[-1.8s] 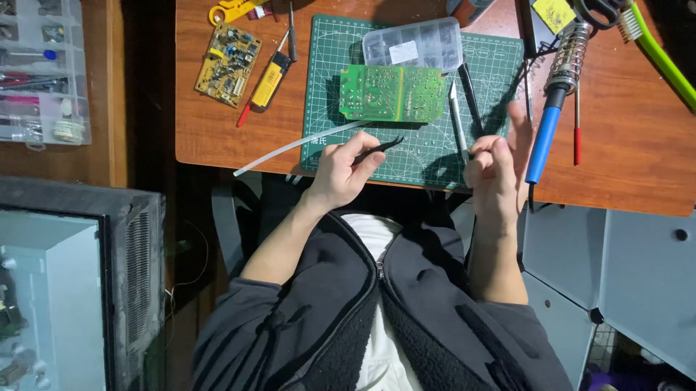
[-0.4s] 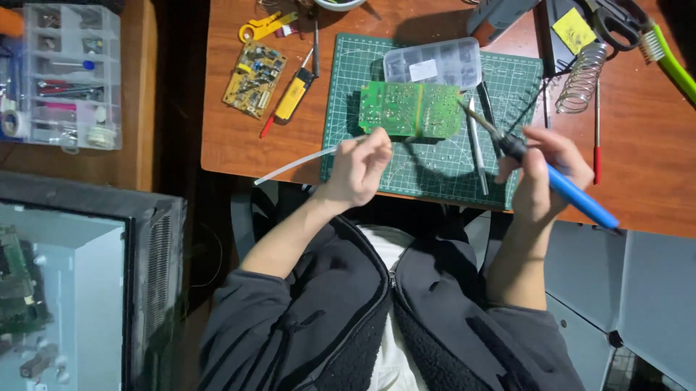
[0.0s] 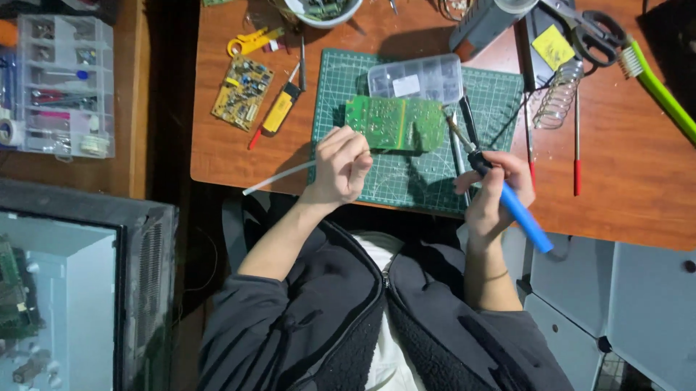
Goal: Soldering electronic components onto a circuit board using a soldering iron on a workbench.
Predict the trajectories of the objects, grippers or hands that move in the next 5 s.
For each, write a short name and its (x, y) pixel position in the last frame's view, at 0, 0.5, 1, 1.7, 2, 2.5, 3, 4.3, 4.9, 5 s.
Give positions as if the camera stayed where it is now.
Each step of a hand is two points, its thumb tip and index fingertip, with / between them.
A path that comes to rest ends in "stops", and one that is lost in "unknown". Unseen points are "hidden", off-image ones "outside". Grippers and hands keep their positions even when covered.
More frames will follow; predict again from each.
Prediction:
blue soldering iron: (497, 185) (492, 176) (492, 175) (498, 178) (500, 182) (502, 178) (498, 184) (494, 192) (491, 208) (491, 206)
clear plastic compartment box with white label: (415, 81) (415, 81) (431, 77) (409, 83) stops
black curved tweezers: hidden (391, 103) (431, 76) (392, 96) (377, 115) (355, 144) (347, 140) hidden hidden hidden
left hand: (369, 162)/(357, 168) (407, 104)/(388, 113) (435, 89)/(421, 64) (411, 106)/(387, 84) (396, 156)/(360, 145) (367, 151)/(361, 141) (347, 143)/(384, 136) (401, 148)/(379, 102) stops
right hand: (500, 170)/(488, 156) (487, 169)/(482, 150) (484, 169)/(480, 149) (491, 168)/(498, 159) (493, 165)/(503, 160) (508, 190)/(498, 157) (489, 167)/(498, 166) (487, 174)/(494, 178) (482, 186)/(492, 198) (482, 185)/(492, 196)

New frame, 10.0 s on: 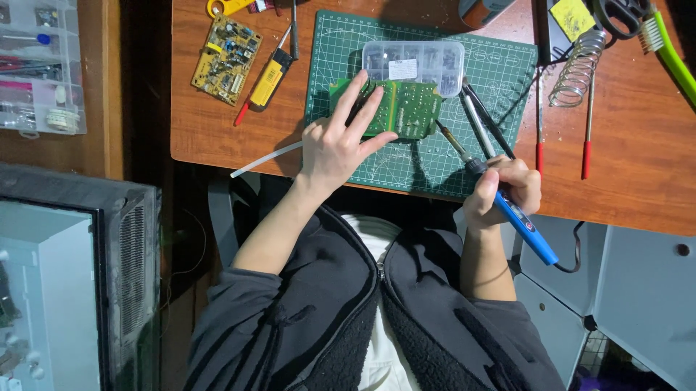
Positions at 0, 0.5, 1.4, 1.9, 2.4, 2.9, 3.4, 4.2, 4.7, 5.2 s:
blue soldering iron: (496, 192) (495, 191) (495, 195) (493, 192) (492, 192) (480, 199) stops
left hand: (401, 132)/(381, 89) (398, 136)/(381, 90) (396, 136)/(388, 96) stops
right hand: (496, 170)/(498, 184) (493, 166)/(494, 175) (492, 171)/(491, 176) (489, 166)/(490, 172) (486, 170)/(490, 178) (468, 172)/(467, 179) (474, 176)/(474, 182) (483, 177)/(486, 188) stops

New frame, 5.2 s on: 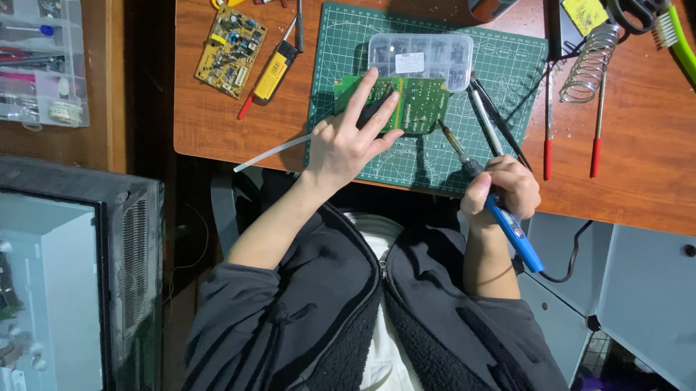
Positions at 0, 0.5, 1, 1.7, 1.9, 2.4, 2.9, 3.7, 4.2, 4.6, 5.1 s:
blue soldering iron: (489, 195) (490, 197) (493, 201) (496, 195) (500, 193) (504, 190) (506, 188) (513, 183) (512, 182) (513, 190) (503, 192)
right hand: (487, 171)/(490, 184) (488, 174)/(490, 187) (491, 177)/(492, 186) (497, 172)/(496, 182) (501, 170)/(500, 179) (505, 165)/(506, 177) (510, 164)/(509, 176) (516, 159)/(513, 169) (516, 158)/(513, 167) (516, 164)/(515, 181) (503, 165)/(505, 181)

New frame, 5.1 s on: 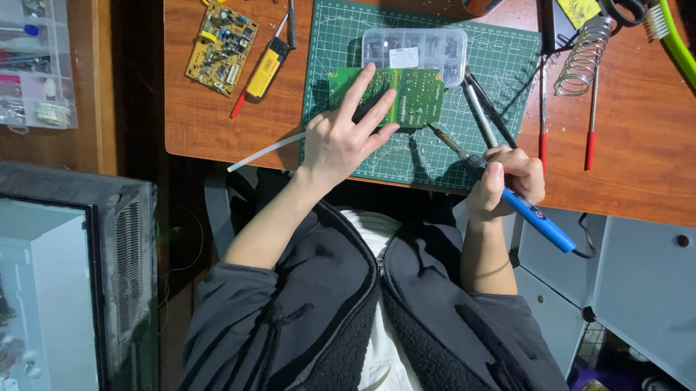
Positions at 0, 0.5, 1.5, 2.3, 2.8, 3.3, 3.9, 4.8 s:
blue soldering iron: (499, 187) (501, 191) (510, 200) (500, 198) (504, 199) (499, 188) (494, 190) (491, 187)
right hand: (499, 160)/(501, 176) (499, 167)/(502, 181) (504, 172)/(509, 191) (487, 172)/(496, 189) (498, 170)/(503, 188) (499, 162)/(502, 178) (494, 166)/(496, 181) (489, 163)/(489, 174)

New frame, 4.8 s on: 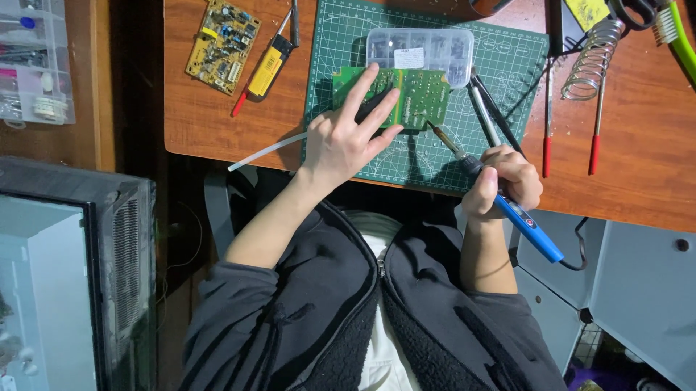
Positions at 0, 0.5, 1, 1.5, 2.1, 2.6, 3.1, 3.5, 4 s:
black curved tweezers: (371, 105) (370, 105) (368, 101) (372, 100) (385, 100) (390, 101) (390, 99) (390, 99) (384, 99)

